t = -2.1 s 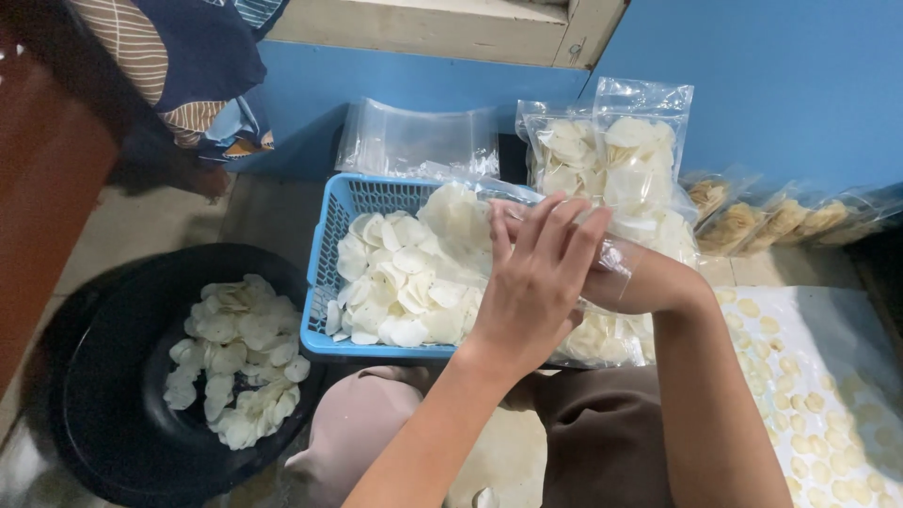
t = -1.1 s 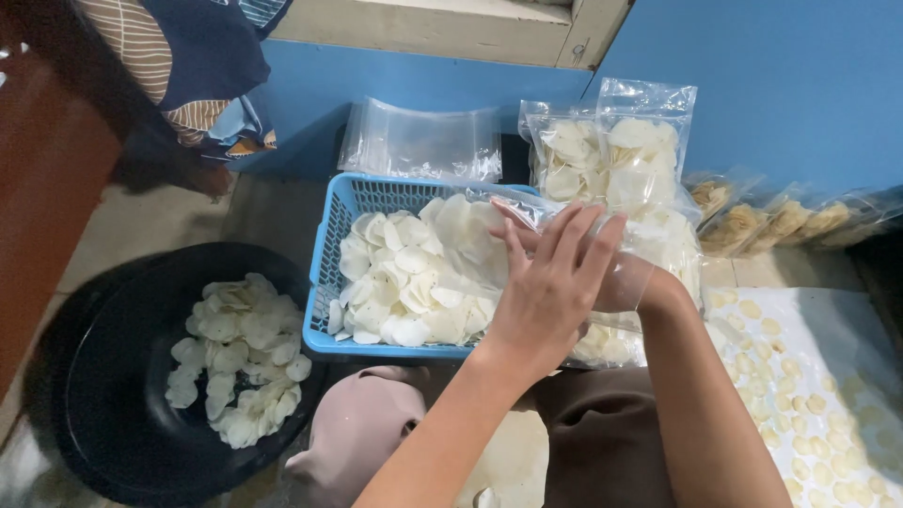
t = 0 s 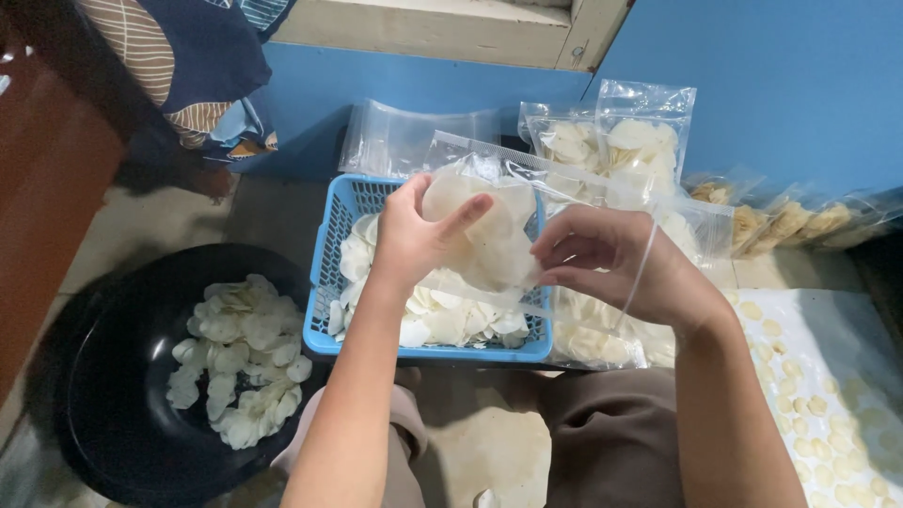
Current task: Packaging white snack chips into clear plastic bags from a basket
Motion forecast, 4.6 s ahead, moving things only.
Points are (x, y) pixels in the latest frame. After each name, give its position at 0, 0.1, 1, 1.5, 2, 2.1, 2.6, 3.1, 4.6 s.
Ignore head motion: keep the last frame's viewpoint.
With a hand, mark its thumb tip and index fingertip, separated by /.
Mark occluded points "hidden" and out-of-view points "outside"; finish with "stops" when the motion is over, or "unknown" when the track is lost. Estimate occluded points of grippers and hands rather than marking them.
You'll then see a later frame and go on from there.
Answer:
left hand: (493, 204)/(452, 188) (498, 217)/(461, 188) (504, 219)/(449, 183) (503, 215)/(444, 181) (502, 221)/(452, 189) (506, 222)/(450, 186) (508, 214)/(451, 180) (508, 223)/(451, 184) (484, 218)/(453, 182)
right hand: (546, 287)/(542, 259) (541, 281)/(538, 271) (564, 284)/(515, 252) (569, 283)/(520, 246) (570, 285)/(524, 260) (579, 289)/(517, 253) (566, 280)/(519, 252) (562, 275)/(517, 214) (578, 269)/(537, 244)

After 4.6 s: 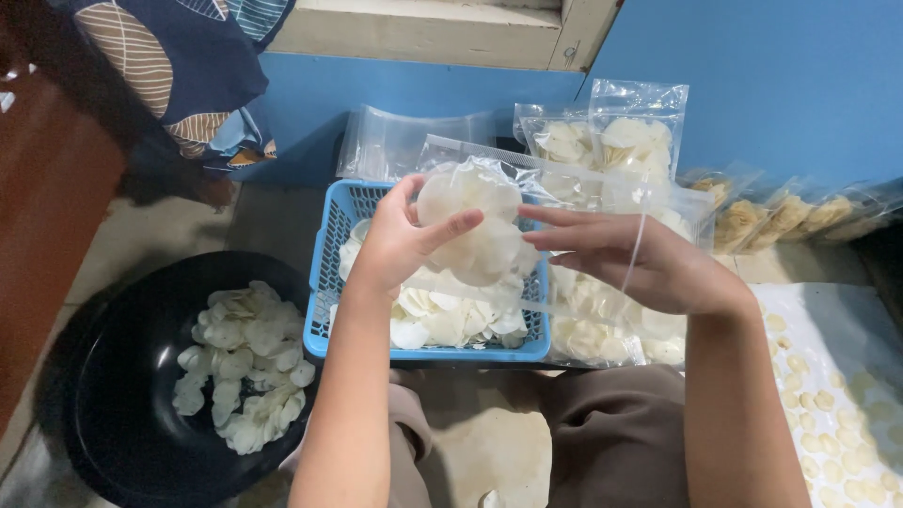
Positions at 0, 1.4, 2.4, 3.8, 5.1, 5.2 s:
clear plastic zip bag: (539, 226) (446, 246) (467, 244) (450, 246) (448, 234) (434, 202)
left hand: (477, 220)/(446, 184) (484, 270)/(403, 162) (515, 303)/(442, 143) (502, 265)/(405, 150) (497, 264)/(397, 137) (499, 242)/(380, 124)
right hand: (571, 268)/(528, 245) (470, 278)/(472, 276) (569, 171)/(588, 146) (504, 311)/(488, 288) (525, 172)/(518, 179) (520, 179)/(515, 188)

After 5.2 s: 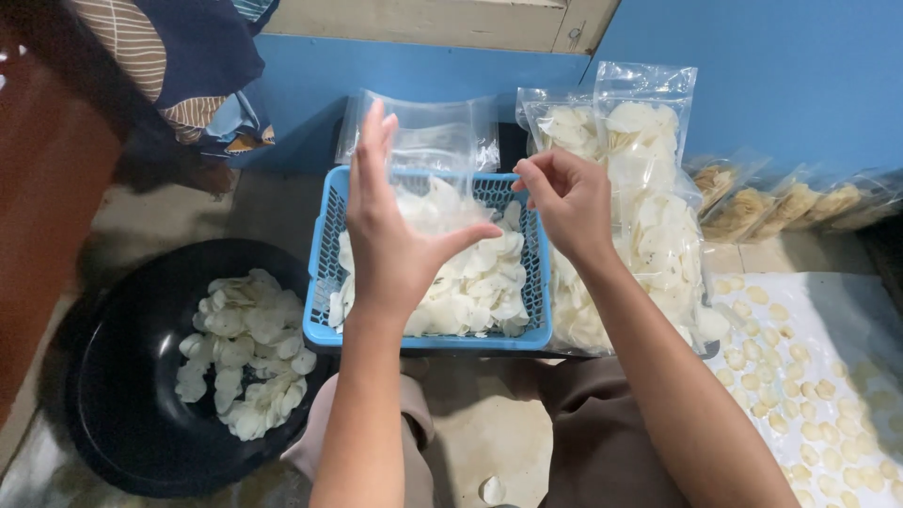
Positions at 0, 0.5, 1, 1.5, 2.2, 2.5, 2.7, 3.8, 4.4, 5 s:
clear plastic zip bag: (435, 190) (416, 170) (391, 172) (382, 173) (490, 222) (494, 223) (478, 216) (420, 169) (382, 163) (377, 161)
small stack of white chips: hidden hidden hidden hidden (516, 193) (498, 228) hidden hidden hidden hidden
left hand: (501, 231)/(379, 110) (486, 211)/(353, 107) (474, 199)/(321, 110) (466, 194)/(313, 113) (540, 293)/(450, 123) (546, 287)/(456, 121) (540, 277)/(426, 115) (511, 201)/(351, 97) (476, 187)/(304, 106) (476, 187)/(293, 108)
right hand: (522, 168)/(517, 177) (511, 176)/(490, 173) (436, 296)/(426, 260) (464, 262)/(468, 270) (503, 200)/(510, 169) (500, 213)/(496, 179) (537, 153)/(539, 149) (504, 173)/(483, 173) (434, 286)/(439, 289) (427, 333)/(408, 293)

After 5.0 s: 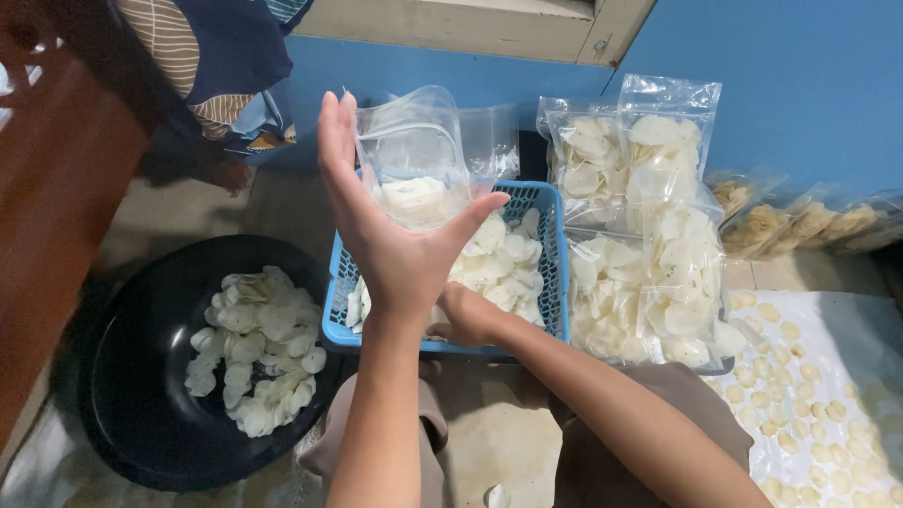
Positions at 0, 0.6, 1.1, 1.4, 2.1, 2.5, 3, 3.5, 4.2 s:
clear plastic zip bag: (416, 167) (424, 168) (496, 231) (515, 244) (443, 187) (439, 187) (501, 236) (520, 247) (525, 263)
round white chip: hidden (506, 260) (587, 180) (515, 235) hidden hidden hidden hidden hidden
small stack of white chips: hidden hidden hidden hidden hidden (460, 305) (580, 163) (521, 236) hidden
left hand: (511, 196)/(337, 111) (510, 200)/(342, 106) (524, 262)/(464, 143) (535, 281)/(496, 158) (466, 210)/(374, 133) (476, 210)/(381, 128) (532, 271)/(477, 150) (535, 285)/(496, 155) (536, 306)/(517, 171)
right hand: (440, 337)/(422, 296) (519, 258)/(506, 250) (600, 176)/(598, 156) (531, 224)/(533, 213) (491, 288)/(496, 287) (477, 318)/(476, 307) (603, 164)/(625, 120) (548, 250)/(532, 220) (550, 244)/(529, 220)

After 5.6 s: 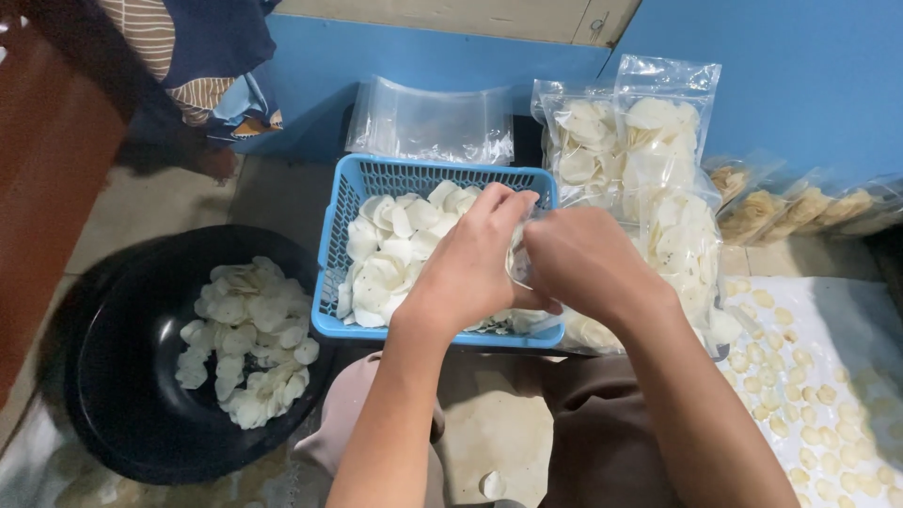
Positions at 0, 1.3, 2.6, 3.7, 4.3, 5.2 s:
clear plastic zip bag: (519, 265) (535, 268) (543, 214) (568, 150) (581, 150) (550, 166)
left hand: (547, 302)/(534, 202) (560, 300)/(518, 207) (503, 153)/(497, 163) (514, 190)/(508, 121) (524, 175)/(531, 125) (547, 188)/(537, 154)
right hand: (561, 292)/(552, 270) (568, 251)/(591, 263) (743, 128)/(763, 79) (550, 221)/(570, 166) (574, 205)/(571, 187) (579, 190)/(575, 195)

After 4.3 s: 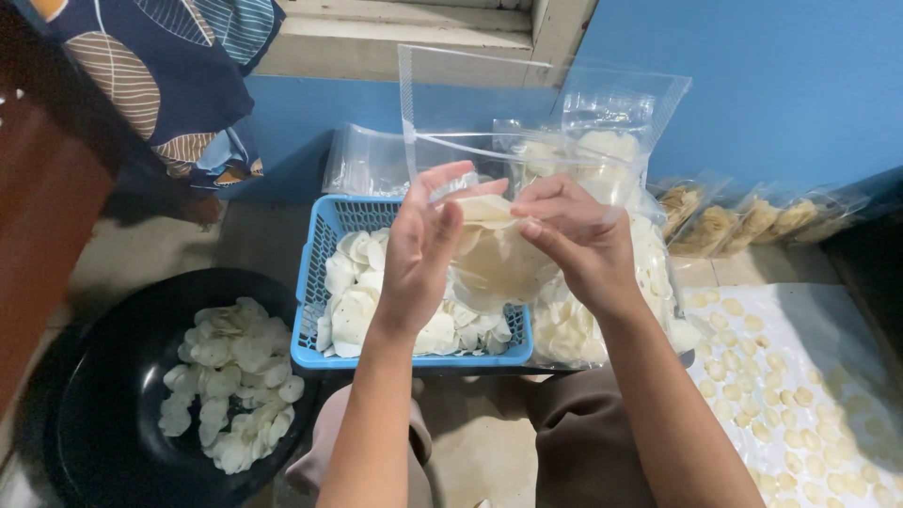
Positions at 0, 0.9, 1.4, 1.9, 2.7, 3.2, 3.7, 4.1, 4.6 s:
clear plastic zip bag: (515, 181) (489, 196) (482, 178) (488, 190) (485, 223) (436, 235) (409, 261) (401, 259) (427, 265)
left hand: (455, 208)/(471, 161) (483, 216)/(475, 187) (403, 215)/(480, 168) (404, 193)/(460, 192) (416, 189)/(443, 173) (380, 187)/(392, 193) (344, 243)/(367, 236) (352, 244)/(376, 221) (395, 258)/(416, 222)
right hand: (518, 229)/(515, 213) (520, 216)/(517, 219) (552, 189)/(520, 175) (539, 196)/(511, 208) (574, 170)/(548, 160) (479, 206)/(468, 195) (453, 231)/(441, 212) (451, 287)/(458, 278) (491, 204)/(489, 189)

